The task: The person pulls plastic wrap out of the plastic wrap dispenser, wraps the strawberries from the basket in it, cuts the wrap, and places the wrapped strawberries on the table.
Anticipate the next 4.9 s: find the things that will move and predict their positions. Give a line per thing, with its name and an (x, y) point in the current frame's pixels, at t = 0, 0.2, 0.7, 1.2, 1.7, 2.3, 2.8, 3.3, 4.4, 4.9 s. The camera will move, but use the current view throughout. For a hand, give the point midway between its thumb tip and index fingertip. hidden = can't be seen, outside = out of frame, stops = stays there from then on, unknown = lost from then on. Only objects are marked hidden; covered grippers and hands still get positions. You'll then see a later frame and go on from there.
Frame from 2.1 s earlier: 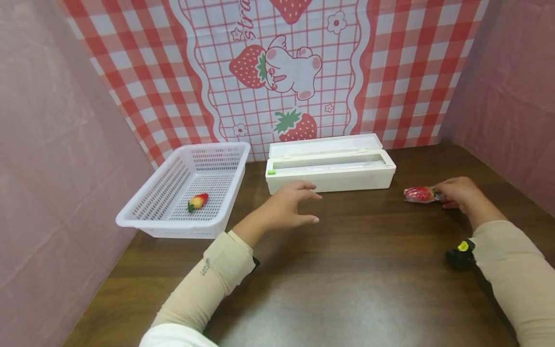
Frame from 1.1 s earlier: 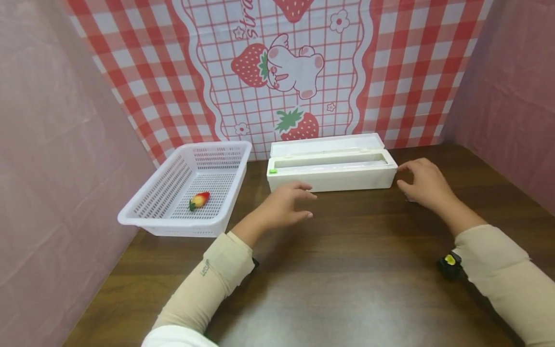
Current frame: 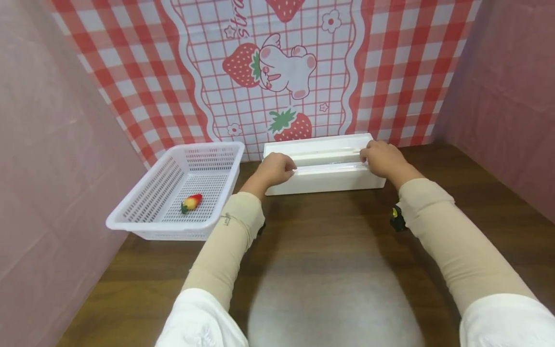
clear plastic wrap sheet: hidden hidden (333, 163) (331, 160) (326, 159) (326, 158) (325, 157) (324, 153) (324, 149) (325, 146)
left hand: (299, 171) (296, 168) (303, 167) (297, 163) (282, 166) (281, 161) (279, 158) (278, 154) (276, 145) (274, 143)
right hand: (371, 164) (374, 160) (374, 157) (374, 157) (374, 160) (376, 155) (376, 147) (376, 142) (379, 133) (382, 128)

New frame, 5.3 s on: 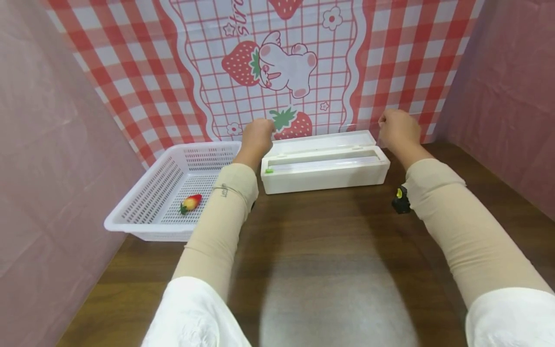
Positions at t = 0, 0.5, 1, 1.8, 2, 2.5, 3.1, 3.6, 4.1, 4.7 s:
clear plastic wrap sheet: (327, 143) (328, 140) (328, 135) (328, 130) (328, 127) (329, 124) (329, 119) (330, 115) (330, 110) (332, 105)
left hand: (275, 136) (274, 131) (273, 124) (271, 113) (270, 109) (269, 101) (268, 90) (266, 81) (269, 73) (263, 61)
right hand: (387, 123) (389, 116) (391, 108) (395, 98) (396, 94) (399, 84) (403, 72) (406, 64) (408, 56) (414, 42)

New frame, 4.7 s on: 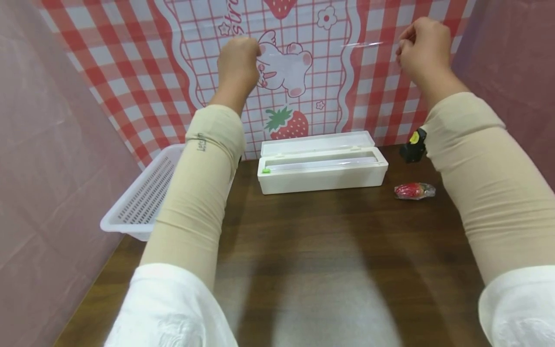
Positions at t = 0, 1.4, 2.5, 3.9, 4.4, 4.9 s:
clear plastic wrap sheet: (327, 104) (337, 119) (334, 221) (329, 225) stops
left hand: (259, 61) (273, 99) (278, 263) (278, 290) (286, 256) (261, 222)
right hand: (407, 42) (445, 71) (423, 254) (403, 272) (372, 237) (355, 230)

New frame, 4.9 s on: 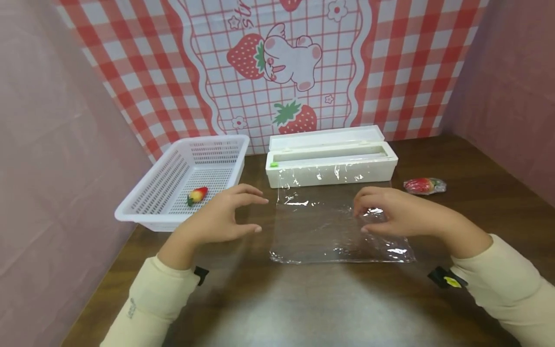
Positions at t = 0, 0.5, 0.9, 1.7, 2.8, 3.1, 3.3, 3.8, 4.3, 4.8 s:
red and yellow strawberry: (198, 196) (198, 196) (198, 196) (198, 196) hidden hidden hidden (190, 182) (196, 178) (212, 169)
left hand: (269, 215) (246, 198) (230, 185) (219, 172) unknown

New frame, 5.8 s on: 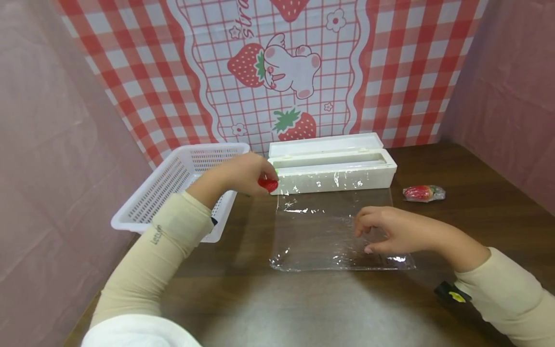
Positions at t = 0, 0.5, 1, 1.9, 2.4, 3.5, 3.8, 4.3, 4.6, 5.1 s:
red and yellow strawberry: (265, 184) (292, 195) (313, 209) (340, 233) (338, 235) stops
clear plastic wrap sheet: (336, 224) (336, 224) (336, 224) (336, 224) (336, 224) (338, 221) (338, 215) stops
left hand: (278, 187) (302, 197) (324, 213) (348, 236) (344, 230) (282, 263) (282, 249) (283, 220) (287, 221) (285, 230)
right hand: (365, 244) (367, 246) (367, 246) (367, 249) (372, 249) (404, 259) (405, 246) (400, 230) (395, 227) (398, 234)

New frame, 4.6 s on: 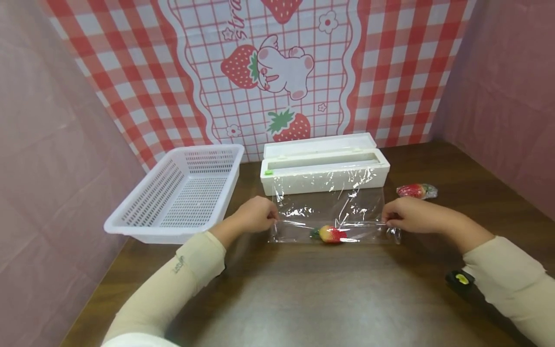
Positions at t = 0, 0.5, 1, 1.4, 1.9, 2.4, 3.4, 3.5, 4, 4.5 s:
red and yellow strawberry: (330, 234) (330, 234) (330, 234) (331, 235) (329, 228) (328, 219) (325, 213) (325, 211) (327, 204) (325, 199)
clear plastic wrap sheet: (330, 211) (330, 212) (330, 212) (331, 210) (330, 203) (329, 195) (326, 192) (326, 191) (327, 184) (326, 180)
left hand: (282, 222) (281, 231) (285, 227) (323, 236) (326, 226) (323, 212) (325, 211) (325, 209) (328, 204) (326, 195)

